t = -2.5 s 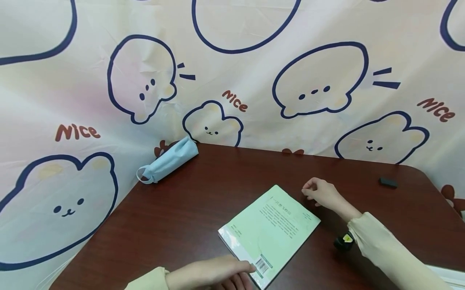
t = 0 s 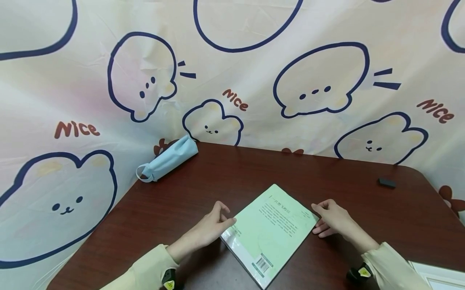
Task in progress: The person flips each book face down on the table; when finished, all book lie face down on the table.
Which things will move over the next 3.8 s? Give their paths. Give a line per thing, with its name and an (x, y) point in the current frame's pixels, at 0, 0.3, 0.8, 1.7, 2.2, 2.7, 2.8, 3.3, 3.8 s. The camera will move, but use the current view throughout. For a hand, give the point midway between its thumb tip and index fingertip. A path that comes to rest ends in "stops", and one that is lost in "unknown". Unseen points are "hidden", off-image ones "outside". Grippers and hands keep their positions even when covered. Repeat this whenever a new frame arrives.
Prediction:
left hand: (228, 216) (228, 217) (228, 218) (231, 223) (231, 225) stops
right hand: (311, 206) (310, 205) (310, 203) (308, 198) (306, 195) stops

